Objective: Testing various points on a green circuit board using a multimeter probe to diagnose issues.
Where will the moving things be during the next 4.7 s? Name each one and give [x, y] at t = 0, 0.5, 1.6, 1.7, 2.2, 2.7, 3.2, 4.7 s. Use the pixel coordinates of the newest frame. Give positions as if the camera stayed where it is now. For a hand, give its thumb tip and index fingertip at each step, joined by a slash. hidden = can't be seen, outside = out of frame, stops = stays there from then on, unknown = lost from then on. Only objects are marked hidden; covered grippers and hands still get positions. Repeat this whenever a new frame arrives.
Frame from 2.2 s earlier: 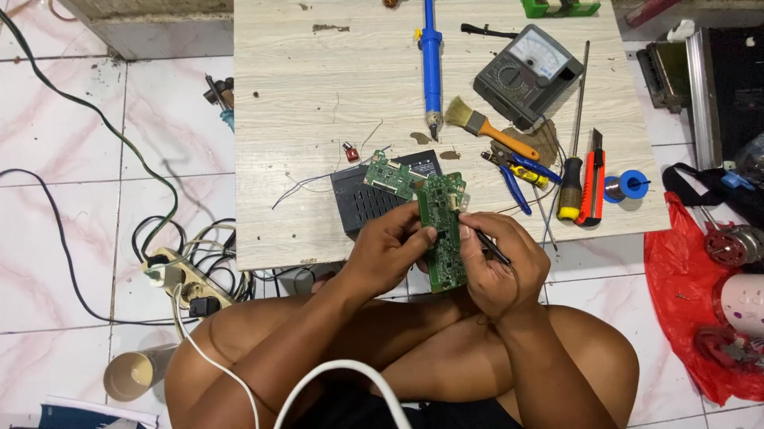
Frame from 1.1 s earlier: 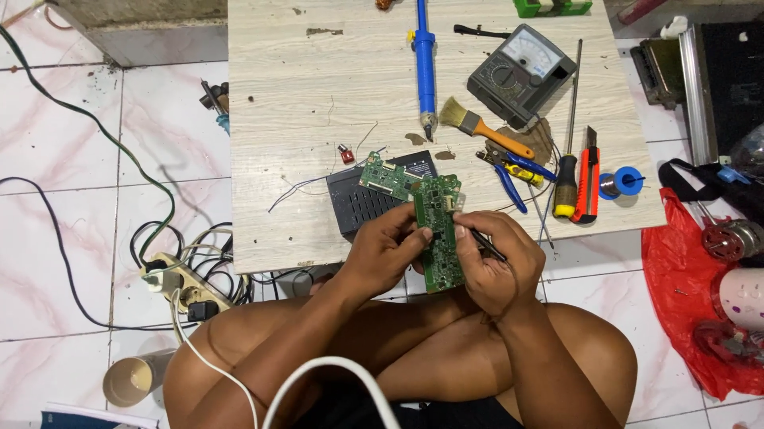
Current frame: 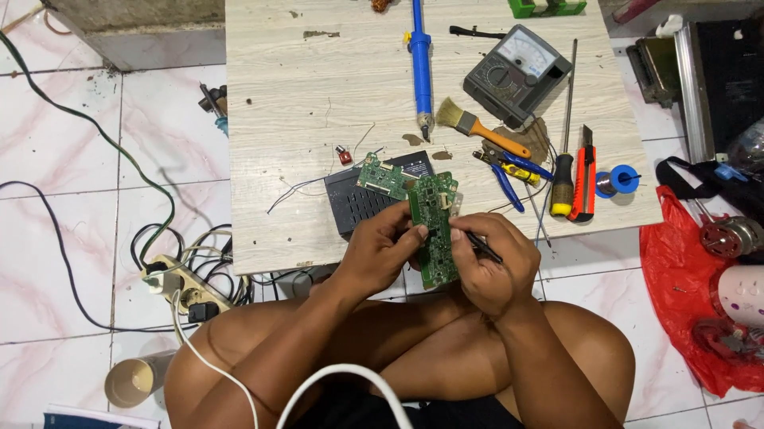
black multimeter probe: [480, 244] [484, 250] [479, 246] [478, 246] [477, 249] [497, 248] [480, 252] [480, 241]
left hand: [421, 230]/[428, 207] [417, 226]/[424, 201] [426, 230]/[433, 204] [425, 230]/[434, 204] [423, 226]/[428, 200] [412, 220]/[419, 194] [419, 227]/[426, 198] [427, 236]/[435, 205]
right hand: [458, 224]/[455, 221] [463, 230]/[461, 227] [460, 225]/[457, 222] [459, 225]/[456, 222] [454, 228]/[451, 229] [479, 230]/[478, 232] [460, 231]/[460, 229] [464, 220]/[464, 223]

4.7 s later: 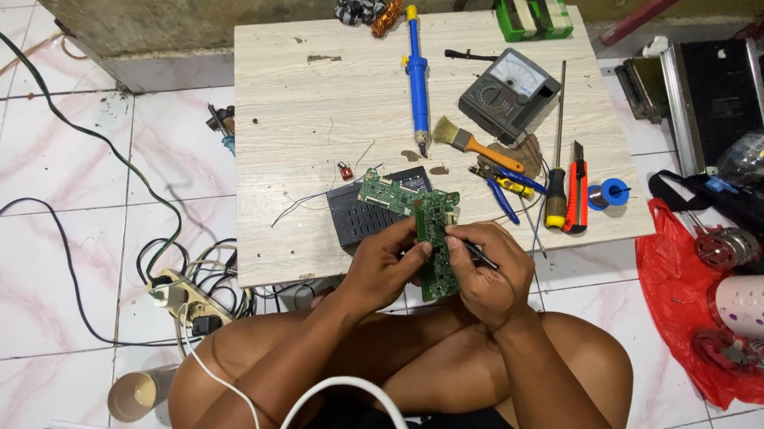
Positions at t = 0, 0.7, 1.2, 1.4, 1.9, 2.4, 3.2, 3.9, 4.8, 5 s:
long green circuit board: [434, 245] [433, 243] [395, 221] [398, 220] [395, 222] [388, 220] [414, 239] [385, 220] [407, 224] [405, 223]
black multimeter probe: [475, 250] [478, 246] [424, 221] [424, 221] [424, 225] [411, 216] [434, 235] [411, 216] [431, 227] [429, 227]
left hand: [425, 247]/[432, 219] [421, 239]/[435, 222] [400, 219]/[403, 214] [402, 215]/[405, 210] [400, 216]/[403, 216] [389, 206]/[395, 210] [413, 219]/[417, 221] [386, 207]/[390, 212] [410, 224]/[412, 218] [411, 222]/[412, 217]
right hand: [459, 230]/[460, 233] [454, 244]/[464, 240] [510, 217]/[498, 206] [516, 219]/[482, 217] [510, 221]/[476, 218] [474, 237]/[475, 231] [440, 247]/[443, 223] [473, 248]/[476, 234] [459, 246]/[460, 234] [456, 247]/[460, 232]

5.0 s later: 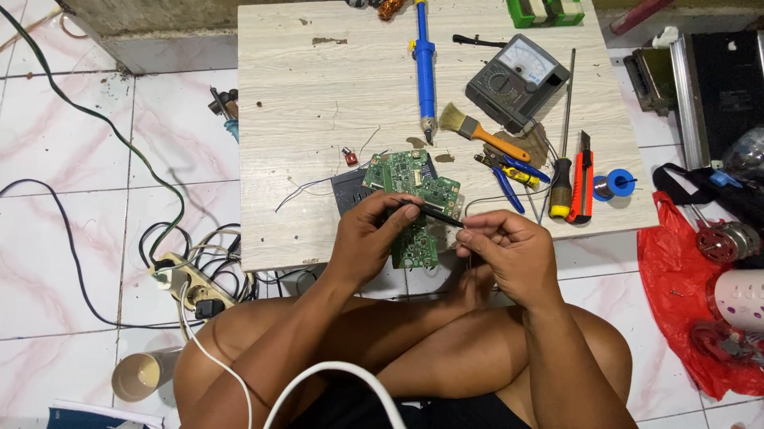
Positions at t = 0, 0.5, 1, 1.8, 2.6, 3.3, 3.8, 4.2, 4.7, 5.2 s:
long green circuit board: [412, 210] [416, 216] [422, 224] [429, 240] [429, 245] [431, 242] [430, 241] [430, 242] [430, 238] [422, 224]
black multimeter probe: [436, 214] [438, 223] [452, 234] [499, 240] [496, 237] [504, 232] [504, 231] [502, 232] [500, 235] [529, 234]
left hand: [418, 210]/[419, 204] [423, 220]/[424, 212] [424, 222]/[427, 226] [432, 251]/[433, 208] [431, 254]/[433, 210] [431, 253]/[435, 209] [431, 253]/[435, 210] [433, 251]/[435, 208] [432, 247]/[434, 205] [423, 235]/[416, 194]
right hand: [462, 236]/[467, 221] [463, 249]/[467, 232] [446, 272]/[464, 208] [472, 228]/[479, 219] [469, 222]/[469, 220] [477, 220]/[476, 217] [474, 217]/[475, 213] [472, 218]/[473, 215] [470, 223]/[469, 220] [509, 219]/[516, 215]

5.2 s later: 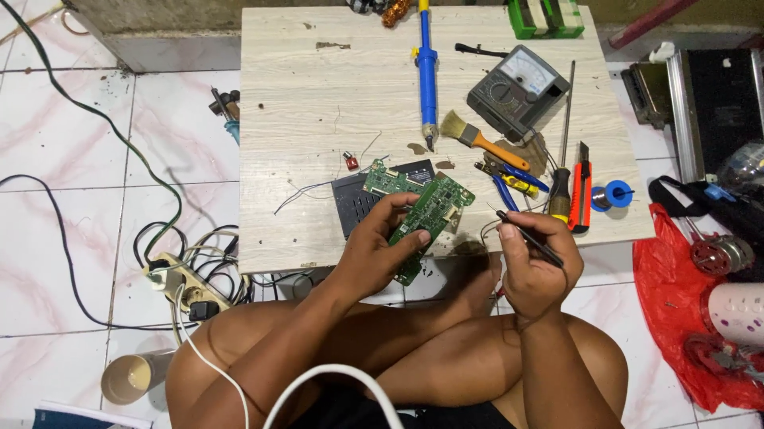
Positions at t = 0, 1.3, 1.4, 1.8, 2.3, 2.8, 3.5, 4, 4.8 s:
black multimeter probe: [531, 240] [493, 245] [491, 246] [494, 246] [494, 244] [504, 250] [508, 250] [496, 246] [510, 234]
left hand: [427, 239]/[421, 198] [423, 242]/[424, 184] [423, 242]/[423, 184] [420, 241]/[422, 184] [419, 241]/[422, 186] [423, 242]/[425, 186] [423, 242]/[424, 187] [427, 244]/[431, 188] [419, 252]/[438, 203]
right hand: [512, 225]/[518, 221] [474, 230]/[475, 227] [469, 232]/[470, 228] [470, 231]/[472, 229] [472, 230]/[473, 228] [483, 233]/[482, 234] [483, 234]/[484, 236] [471, 233]/[473, 231] [491, 226]/[484, 218]

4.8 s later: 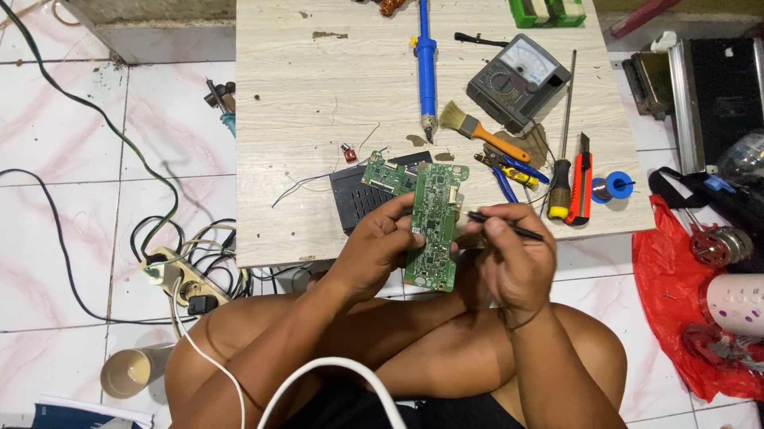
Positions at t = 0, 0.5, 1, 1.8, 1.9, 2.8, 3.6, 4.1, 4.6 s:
long green circuit board: [434, 226] [426, 224] [402, 219] [411, 213] [414, 211] [419, 211] [422, 213] [423, 213] [411, 222]
black multimeter probe: [509, 228] [505, 232] [462, 257] [402, 293] stops
blue-handled cutting pliers: [506, 173] [506, 173] [506, 173] [522, 167] [535, 168] [479, 225] [452, 236] [451, 237] [459, 235]
left hand: [416, 246]/[435, 196] [422, 228]/[431, 183] [397, 205]/[401, 196] [390, 201]/[416, 170] [392, 202]/[417, 167] [401, 215]/[401, 156] [409, 224]/[411, 159] [414, 220]/[416, 161] [405, 206]/[417, 168]
right hand: [490, 219]/[482, 211] [479, 227]/[483, 217] [432, 313]/[417, 309] [523, 182]/[528, 167] [542, 181]/[543, 169] [475, 231]/[485, 212] [437, 233]/[449, 211] [437, 231]/[446, 215] [444, 229]/[451, 215]

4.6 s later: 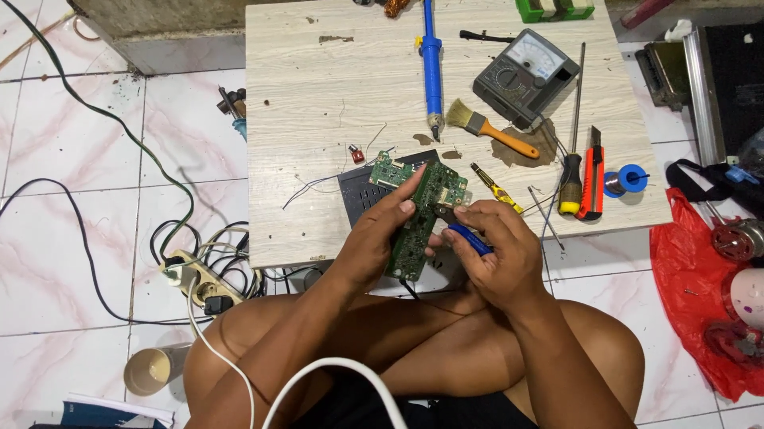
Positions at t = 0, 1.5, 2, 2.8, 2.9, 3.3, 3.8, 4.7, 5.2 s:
blue-handled cutting pliers: [466, 234] [461, 235] [458, 233] [461, 237] [460, 237] [456, 237] [454, 234] [476, 221] [461, 230]

